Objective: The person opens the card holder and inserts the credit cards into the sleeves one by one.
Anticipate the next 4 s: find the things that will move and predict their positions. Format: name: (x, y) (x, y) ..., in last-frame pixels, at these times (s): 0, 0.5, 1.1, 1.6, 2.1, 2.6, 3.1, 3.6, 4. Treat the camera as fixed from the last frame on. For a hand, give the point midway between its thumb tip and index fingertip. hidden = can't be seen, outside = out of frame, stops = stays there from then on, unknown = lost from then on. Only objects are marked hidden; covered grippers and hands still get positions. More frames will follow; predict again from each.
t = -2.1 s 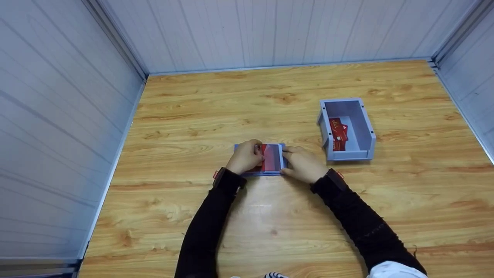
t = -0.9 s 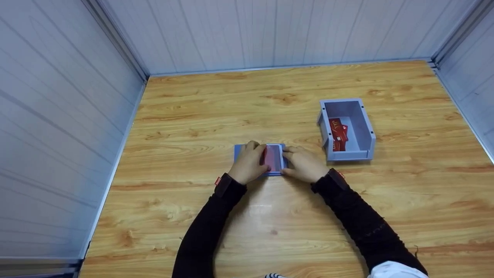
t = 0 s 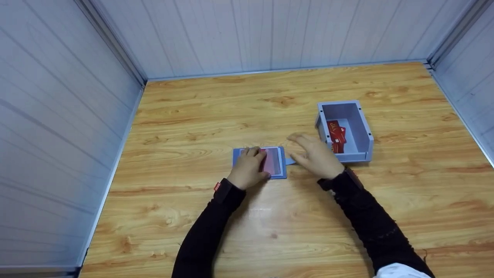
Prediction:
red VIP card: (334, 130) (334, 130) (334, 130) (330, 129) (330, 129) (331, 127) (334, 127) (339, 116) (330, 106)
right hand: (285, 144) (329, 107) (330, 120) (334, 134) (334, 132) (336, 133) (340, 127) (345, 117) (335, 105)

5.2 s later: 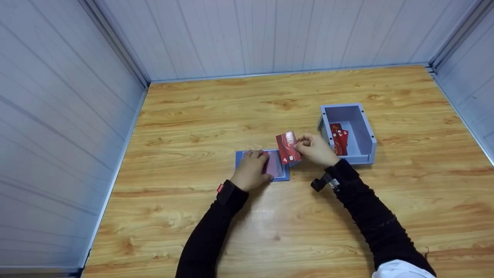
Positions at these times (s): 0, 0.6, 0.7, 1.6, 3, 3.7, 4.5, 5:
red VIP card: (273, 164) (274, 164) (274, 163) (275, 163) (260, 160) (254, 163) stops
red VIP card: (289, 148) (291, 155) (291, 156) (292, 153) (293, 152) (277, 156) (270, 161) (267, 161)
left hand: (268, 164) (269, 165) (270, 165) (274, 164) (259, 159) (247, 160) stops
right hand: (292, 144) (295, 153) (295, 153) (296, 151) (296, 150) (282, 153) (272, 160) (269, 159)

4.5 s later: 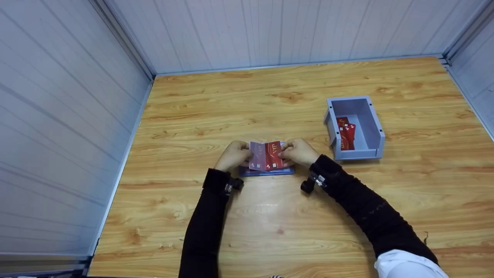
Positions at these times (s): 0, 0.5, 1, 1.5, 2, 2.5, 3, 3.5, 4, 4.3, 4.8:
red VIP card: (275, 155) (271, 155) (269, 156) (266, 157) (262, 157) stops
right hand: (277, 154) (274, 153) (273, 151) (270, 151) (268, 151) (268, 151) (263, 156) (260, 164) (260, 162) (260, 162) (264, 156)

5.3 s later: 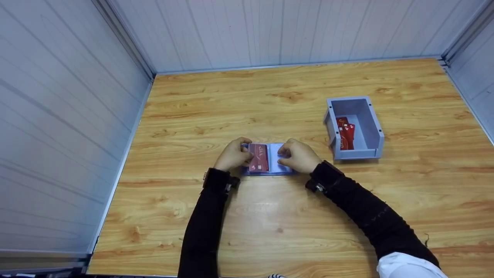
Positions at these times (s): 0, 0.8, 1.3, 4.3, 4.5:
left hand: (250, 148) (246, 147) (246, 149) (356, 135) (358, 135)

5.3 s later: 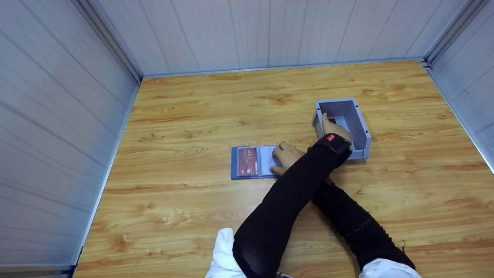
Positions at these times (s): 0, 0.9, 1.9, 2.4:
left hand: (345, 139) (345, 139) (347, 130) (342, 120)

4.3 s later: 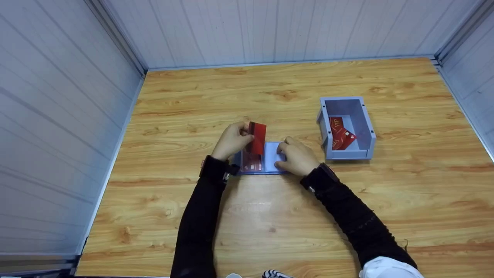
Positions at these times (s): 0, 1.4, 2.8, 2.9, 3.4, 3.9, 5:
red VIP card: hidden (256, 149) (265, 156) (266, 156) (270, 156) (273, 156) (275, 156)

